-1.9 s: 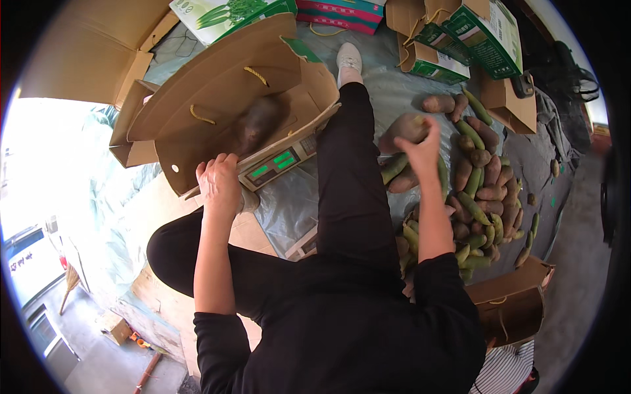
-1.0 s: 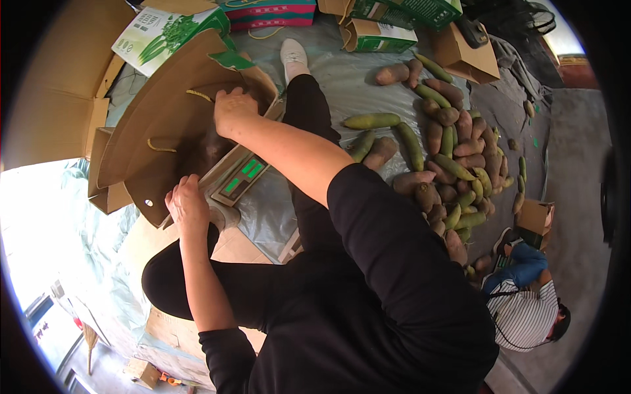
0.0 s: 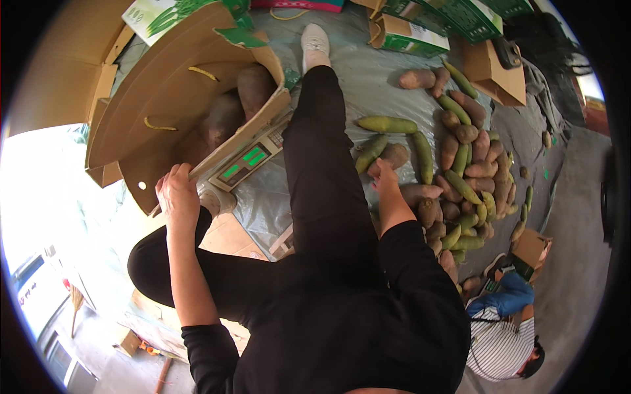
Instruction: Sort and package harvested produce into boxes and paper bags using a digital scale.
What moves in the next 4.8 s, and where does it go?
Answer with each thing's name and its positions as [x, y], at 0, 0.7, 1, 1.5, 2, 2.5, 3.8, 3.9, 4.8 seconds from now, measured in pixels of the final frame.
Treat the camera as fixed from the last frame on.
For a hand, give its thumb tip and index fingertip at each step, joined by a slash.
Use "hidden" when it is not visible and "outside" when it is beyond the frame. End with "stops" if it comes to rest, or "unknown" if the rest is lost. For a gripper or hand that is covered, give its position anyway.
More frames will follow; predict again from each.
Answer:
long reddish-brown radish: [391, 159] [379, 84] [196, 102] [187, 144] [198, 132] stops
brown radish: [380, 233] [380, 233] [380, 233] [380, 233] [380, 233] [378, 224] [178, 155] [191, 148] [203, 156]
right hand: [376, 158]/[381, 167] [391, 113]/[384, 89] [228, 114]/[232, 96] [184, 144]/[182, 119] [375, 154]/[375, 138] [376, 236]/[370, 221] [196, 160]/[181, 138] [188, 162]/[173, 142] [384, 217]/[389, 207]

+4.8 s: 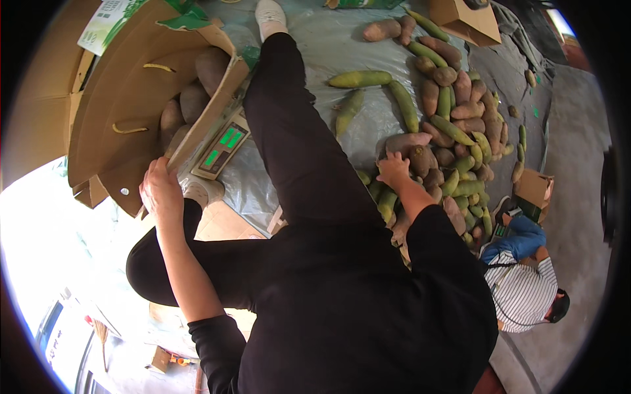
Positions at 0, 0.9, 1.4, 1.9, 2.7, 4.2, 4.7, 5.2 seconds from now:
green radish with long root: [392, 185] [392, 89] [135, 123] [151, 132] stops
tapered green radish: [348, 111] [348, 111] [348, 111] [348, 111] [348, 111] [167, 51] [188, 98] [188, 98]
left hand: [171, 173]/[166, 163] [174, 171]/[176, 164] [173, 172]/[175, 162] [174, 169]/[173, 162] [174, 177]/[170, 171] [174, 168]/[175, 165] [181, 170]/[175, 162] [177, 160]/[164, 153]
right hand: [380, 174]/[383, 163] [432, 72]/[419, 67] [150, 62]/[141, 72] [213, 43]/[205, 35] [344, 134]/[349, 131] [152, 84]/[159, 61] [261, 63]/[251, 51] [359, 106]/[357, 102]

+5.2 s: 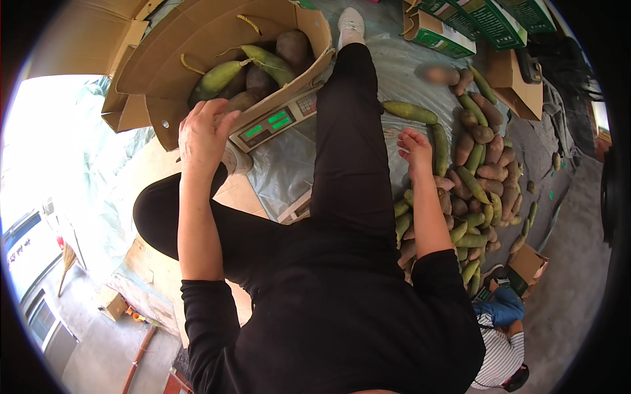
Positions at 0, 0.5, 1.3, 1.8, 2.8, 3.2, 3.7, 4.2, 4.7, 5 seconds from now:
cardboard gift box with green flap: [227, 71] [227, 71] [215, 61] [132, 100] [205, 289] [212, 286] stops
plump purple radish: [294, 49] [294, 49] [283, 49] [214, 54] hidden hidden hidden hidden hidden hidden
long reddish-brown radish: [234, 87] [234, 87] [219, 96] [169, 113] hidden hidden hidden hidden hidden hidden
brown radish: [240, 102] [240, 102] [224, 113] [176, 133] hidden hidden hidden hidden hidden hidden
green radish with long root: [217, 81] [217, 81] [204, 84] [150, 113] hidden hidden hidden hidden hidden hidden
tapered green radish: [270, 65] [270, 65] [263, 66] [193, 82] hidden hidden hidden hidden hidden hidden
left hand: [236, 115]/[224, 104] [158, 113]/[150, 105] [165, 114]/[169, 112] [127, 156]/[131, 156] [185, 285]/[189, 286] [153, 266]/[156, 265] [106, 245]/[106, 240] [184, 129]/[185, 107] [193, 128]/[193, 111] [192, 133]/[191, 115]
right hand: [404, 134]/[403, 129] [395, 91]/[391, 86] [312, 18]/[316, 12] [194, 28]/[206, 10] [219, 248]/[223, 246] [160, 227]/[153, 227] [251, 5]/outside outside outside unknown

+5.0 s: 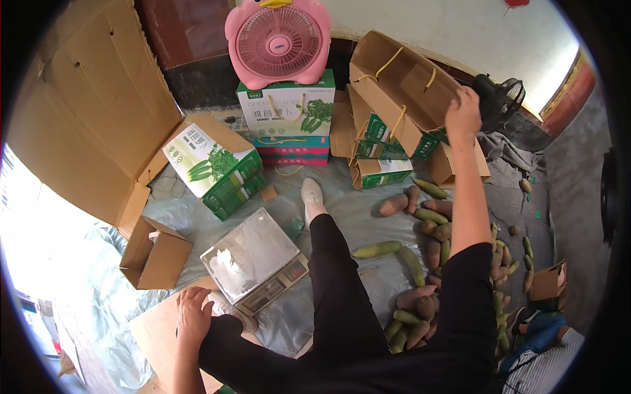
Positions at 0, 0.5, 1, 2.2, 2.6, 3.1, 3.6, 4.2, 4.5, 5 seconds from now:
cardboard gift box with yellow rope handles: [406, 94] [352, 130] [221, 253] [264, 248] [241, 255] stops
thick green radish: hidden hidden hidden hidden hidden [351, 274] [349, 196] [245, 263] hidden hidden
left hand: [211, 306]/[208, 293] [203, 307]/[187, 281] [211, 307]/[209, 295] [264, 289]/[263, 279] [245, 296]/[246, 288] [239, 297]/[240, 290] [241, 296]/[239, 288] [238, 296]/[237, 287] stops
right hand: [455, 100]/[459, 89] [466, 103]/[452, 90] [267, 193]/[251, 192] [364, 291]/[360, 289] [334, 284]/[331, 284] [345, 285]/[354, 274] [354, 202]/[366, 171] [258, 261]/[242, 252] [252, 266]/[243, 255] [354, 245]/[355, 236]

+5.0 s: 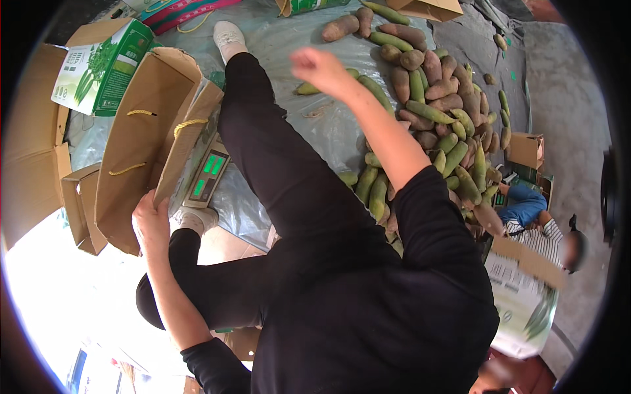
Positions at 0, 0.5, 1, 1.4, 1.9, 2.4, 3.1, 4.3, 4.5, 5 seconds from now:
smooth green radish: [366, 184] [366, 184] [377, 155] [343, 94] [144, 100] [176, 110] stops
green radish with pale tip: [379, 197] [379, 197] [379, 197] [379, 197] [379, 197] [379, 197] [378, 200] [122, 127] [130, 171] [179, 170]
right hand: [294, 77]/[293, 66] [367, 161]/[365, 158] [377, 152]/[374, 142] [371, 101]/[373, 77] [149, 92]/[144, 62] [184, 84]/[180, 72] [374, 191]/[387, 184] [172, 118]/[143, 86] [157, 164]/[139, 148] [160, 128]/[157, 119]

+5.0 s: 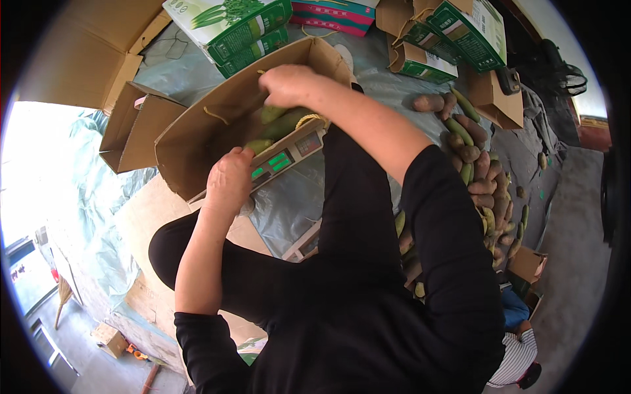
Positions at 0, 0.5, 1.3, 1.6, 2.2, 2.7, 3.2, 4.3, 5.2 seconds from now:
smooth green radish: [274, 111] [283, 105] [290, 106] stops
long green radish: [399, 224] [399, 224] [399, 224] [399, 224] [399, 224] [396, 219] hidden [438, 98] [256, 128]
right hand: [273, 102]/[271, 93] [312, 100]/[303, 88] [273, 95]/[266, 80] [380, 117]/[379, 104] [392, 223]/[404, 218] [382, 213]/[392, 206] [385, 208]/[389, 206] [475, 119]/[495, 102] [382, 94]/[382, 83]

